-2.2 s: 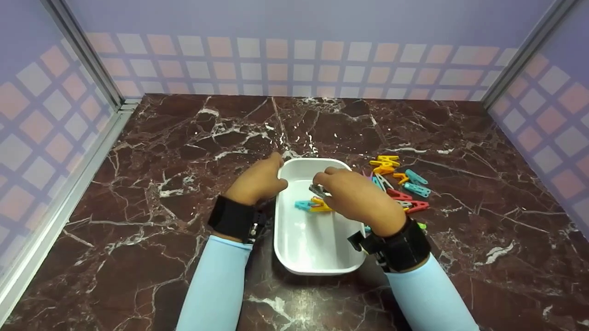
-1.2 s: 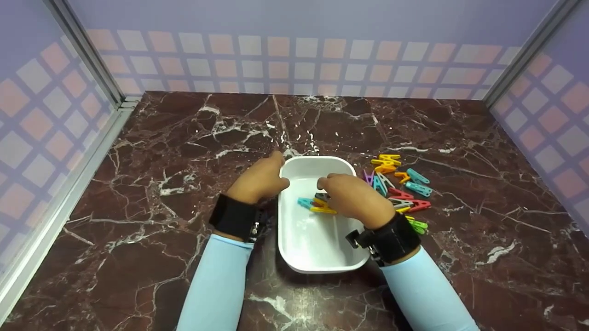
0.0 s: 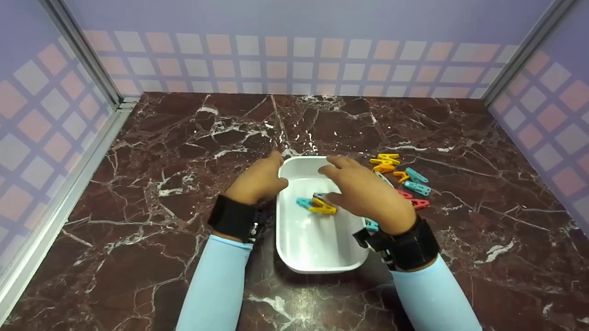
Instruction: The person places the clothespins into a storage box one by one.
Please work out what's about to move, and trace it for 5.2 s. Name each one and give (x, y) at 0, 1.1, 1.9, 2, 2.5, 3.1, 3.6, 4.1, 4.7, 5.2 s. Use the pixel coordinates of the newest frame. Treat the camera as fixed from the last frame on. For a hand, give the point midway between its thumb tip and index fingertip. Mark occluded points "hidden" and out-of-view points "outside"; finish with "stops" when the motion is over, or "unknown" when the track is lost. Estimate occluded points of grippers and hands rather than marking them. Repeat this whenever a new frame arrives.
teal clothespin: hidden hidden (370, 186) (369, 186) (366, 173) (350, 171) (321, 181) (309, 186) (305, 196) (306, 200)
right hand: (319, 181) (371, 185) (363, 184) (365, 184) (362, 177) (346, 169) (317, 181) (306, 187) (307, 196) (304, 196)

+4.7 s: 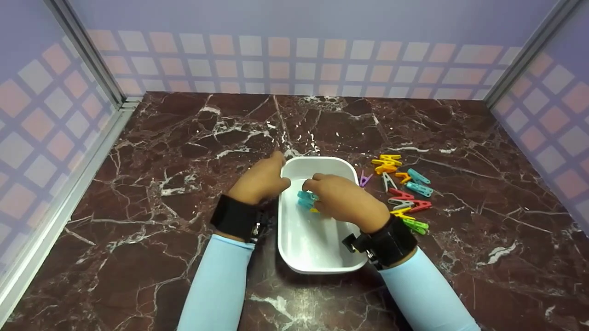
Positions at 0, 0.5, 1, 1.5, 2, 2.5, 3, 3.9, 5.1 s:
teal clothespin: (374, 225) (374, 225) (374, 225) (374, 225) (374, 225) (374, 225) (370, 220) (371, 215) (326, 178)
right hand: (309, 196) (306, 196) (305, 193) (308, 184) (365, 193) (352, 215) (354, 214) (358, 213) (315, 179)

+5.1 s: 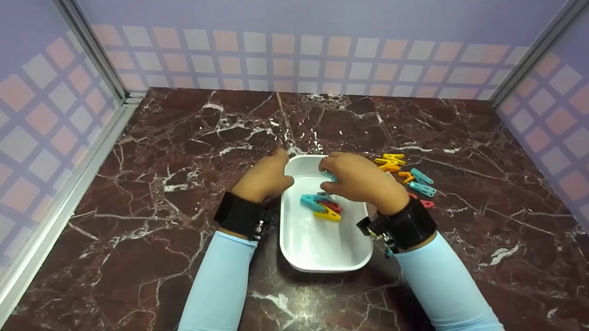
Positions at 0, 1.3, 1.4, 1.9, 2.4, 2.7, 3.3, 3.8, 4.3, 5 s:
teal clothespin: (329, 177) (316, 184) (315, 184) (321, 185) stops
purple clothespin: (368, 178) (368, 178) (368, 178) (368, 178) (368, 178) (368, 178) hidden hidden hidden (371, 191)
right hand: (318, 178) (308, 184) (307, 184) (321, 173) (354, 177) (366, 175) (358, 181) (355, 186) (364, 191) (358, 190)

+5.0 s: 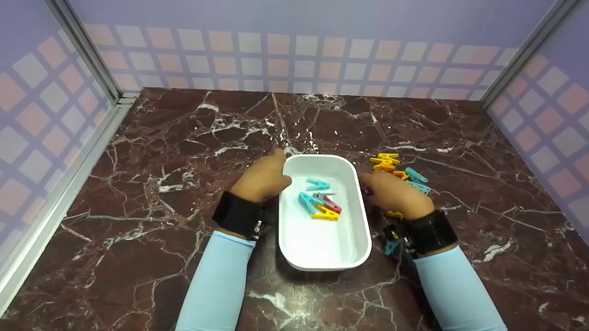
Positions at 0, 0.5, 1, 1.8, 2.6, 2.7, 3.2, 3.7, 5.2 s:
purple clothespin: (366, 190) (369, 187) (370, 174) (321, 189) (310, 191) stops
teal clothespin: (391, 245) (391, 245) (391, 245) hidden hidden hidden hidden hidden (386, 233)
right hand: (354, 189) (362, 188) (361, 177) (316, 189) (314, 188) (314, 186) (318, 182) (347, 183) (385, 229)

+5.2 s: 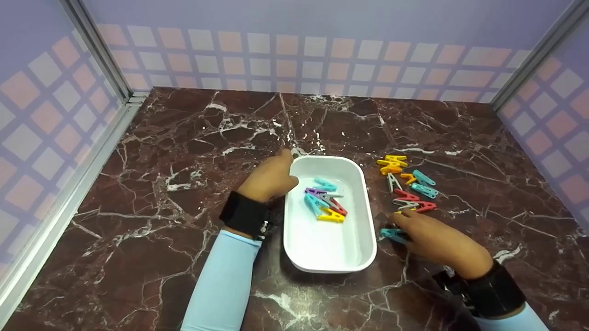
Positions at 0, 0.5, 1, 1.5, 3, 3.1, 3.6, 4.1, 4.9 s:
teal clothespin: (393, 235) (393, 232) (396, 206) (354, 189) (318, 192) stops
right hand: (392, 231) (389, 230) (393, 205) (351, 189) (316, 191) (315, 191) (316, 185) (348, 167) (389, 183)

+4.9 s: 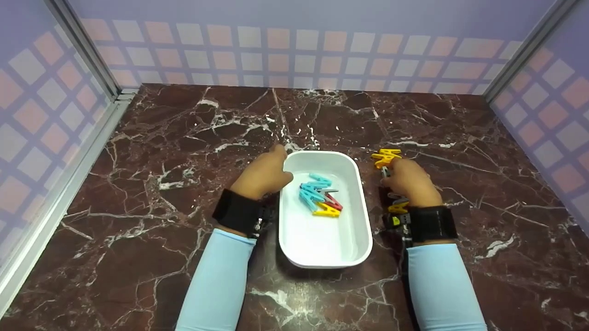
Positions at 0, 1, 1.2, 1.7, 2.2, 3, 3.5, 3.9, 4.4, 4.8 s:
gray clothespin: (385, 173) (371, 176) (371, 174) (361, 167) (331, 183) (323, 190) (325, 193) stops
right hand: (384, 177) (364, 171) (367, 171) (362, 169) (329, 182) (321, 187) (322, 186) (325, 183) (363, 168) (371, 173)

